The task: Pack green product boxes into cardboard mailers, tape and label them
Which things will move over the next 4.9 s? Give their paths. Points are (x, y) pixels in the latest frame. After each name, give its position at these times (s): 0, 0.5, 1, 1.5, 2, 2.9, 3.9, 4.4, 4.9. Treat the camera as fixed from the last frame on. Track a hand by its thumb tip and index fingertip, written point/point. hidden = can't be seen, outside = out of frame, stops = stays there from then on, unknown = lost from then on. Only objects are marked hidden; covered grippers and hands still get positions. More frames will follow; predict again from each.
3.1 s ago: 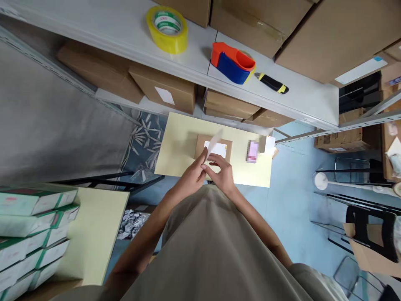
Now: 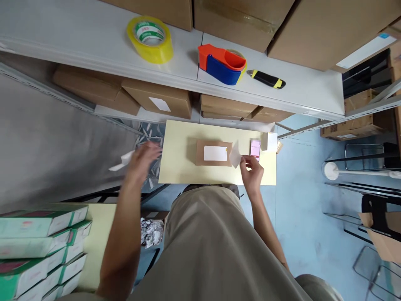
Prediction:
white shipping label: (235, 155) (213, 156) (220, 166) (212, 171) (209, 167) (214, 153) stops
left hand: (157, 145)/(164, 148) (207, 160)/(204, 161) (214, 171)/(213, 171) (205, 165)/(201, 161) (207, 164)/(205, 164) (204, 152)/(204, 155) (205, 151)/(205, 155) (205, 152)/(205, 155) (203, 153)/(200, 150)
right hand: (243, 159)/(240, 159) (211, 178)/(209, 176) (230, 164)/(227, 165) (225, 178)/(221, 180) (225, 179)/(221, 181) (227, 153)/(225, 155) (227, 153)/(227, 155) (202, 163)/(206, 151) (204, 163)/(205, 151)

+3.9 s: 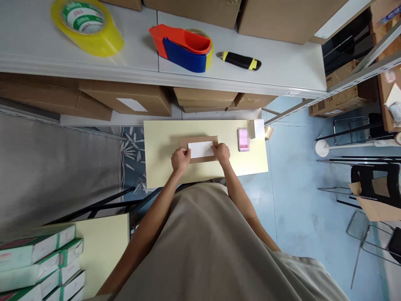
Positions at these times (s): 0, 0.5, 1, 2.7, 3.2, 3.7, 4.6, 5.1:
white shipping label: (200, 150) (202, 148) (202, 149) (202, 149) (205, 150) (210, 152) (299, 175) (275, 156)
sealed cardboard mailer: (199, 149) (199, 149) (199, 149) (200, 151) (205, 162) (208, 160) (296, 173) (274, 154)
left hand: (190, 149)/(191, 153) (190, 150)/(191, 153) (188, 152)/(185, 149) (189, 170)/(180, 156) (186, 166)/(182, 161) (191, 167)/(186, 162) (276, 173)/(278, 167) (263, 150)/(263, 151)
right hand: (214, 147)/(214, 150) (188, 163)/(190, 148) (190, 161)/(190, 148) unknown

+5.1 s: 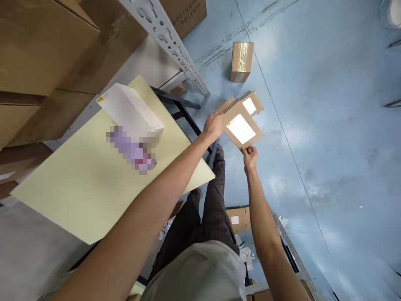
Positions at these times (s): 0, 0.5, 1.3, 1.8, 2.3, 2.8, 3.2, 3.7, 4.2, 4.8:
white shipping label: (241, 129) (220, 108) hidden hidden hidden hidden hidden hidden hidden hidden
sealed cardboard mailer: (240, 125) (221, 110) hidden hidden hidden hidden hidden hidden hidden hidden
left hand: (222, 123)/(226, 120) (235, 142)/(244, 137) outside outside outside outside outside outside outside outside
right hand: (243, 147)/(247, 146) (236, 146)/(236, 144) outside outside outside outside outside outside outside outside

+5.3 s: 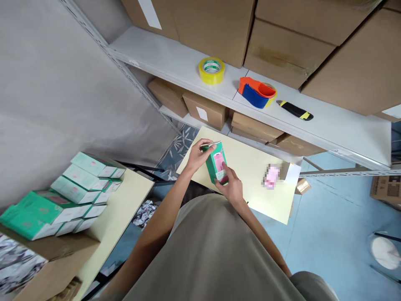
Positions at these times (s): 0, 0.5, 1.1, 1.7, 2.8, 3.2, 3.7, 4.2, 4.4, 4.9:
left hand: (215, 146)/(212, 142) (211, 177)/(211, 170) (208, 176)/(204, 167) (210, 176)/(208, 171) (213, 181)/(203, 171) (206, 180)/(206, 175) (209, 185)/(199, 170) (199, 174)/(207, 177) (195, 173)/(200, 176) (207, 186)/(202, 178)
right hand: (217, 180)/(223, 163) (222, 174)/(221, 163) (214, 165)/(214, 157) (223, 164)/(226, 152) (215, 161)/(229, 149) (221, 164)/(225, 150) (218, 161)/(227, 148) (218, 155)/(219, 149) (220, 154)/(221, 150) (229, 152)/(225, 154)

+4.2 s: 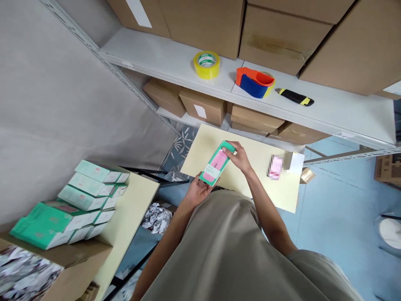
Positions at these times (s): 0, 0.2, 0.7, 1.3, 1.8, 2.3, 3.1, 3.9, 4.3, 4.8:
green product box with pink window: (217, 163) (216, 162) (216, 160) (213, 162) (209, 169) (204, 142) (207, 143) stops
left hand: (204, 171)/(212, 172) (200, 170)/(205, 172) (213, 180)/(207, 174) (207, 175)/(213, 173) (202, 170)/(204, 173) (200, 150)/(201, 152) (134, 226)/(133, 223) outside outside outside
right hand: (221, 149)/(222, 143) (223, 147)/(223, 144) (232, 145)/(228, 148) (223, 145)/(224, 151) (212, 156)/(216, 157) (204, 135)/(205, 131) (166, 201)/(172, 198) outside outside outside

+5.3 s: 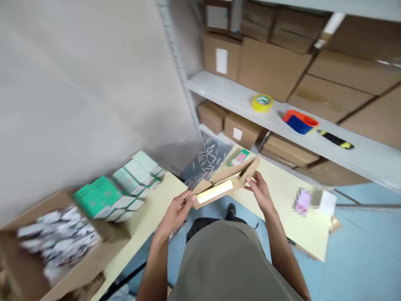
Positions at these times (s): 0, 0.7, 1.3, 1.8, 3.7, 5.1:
foldable cardboard mailer with old tape: (224, 181) (289, 179) (276, 177) (277, 175) (275, 178) (275, 178)
left hand: (197, 196)/(195, 202) (253, 175)/(250, 176) (244, 181)/(249, 173) (251, 184)/(254, 175) (252, 175)/(250, 175) (253, 174)/(252, 176)
right hand: (248, 177)/(249, 167) (284, 197)/(286, 203) (272, 193)/(275, 192) (275, 185)/(280, 178) (284, 180)/(269, 180) (284, 183)/(271, 182)

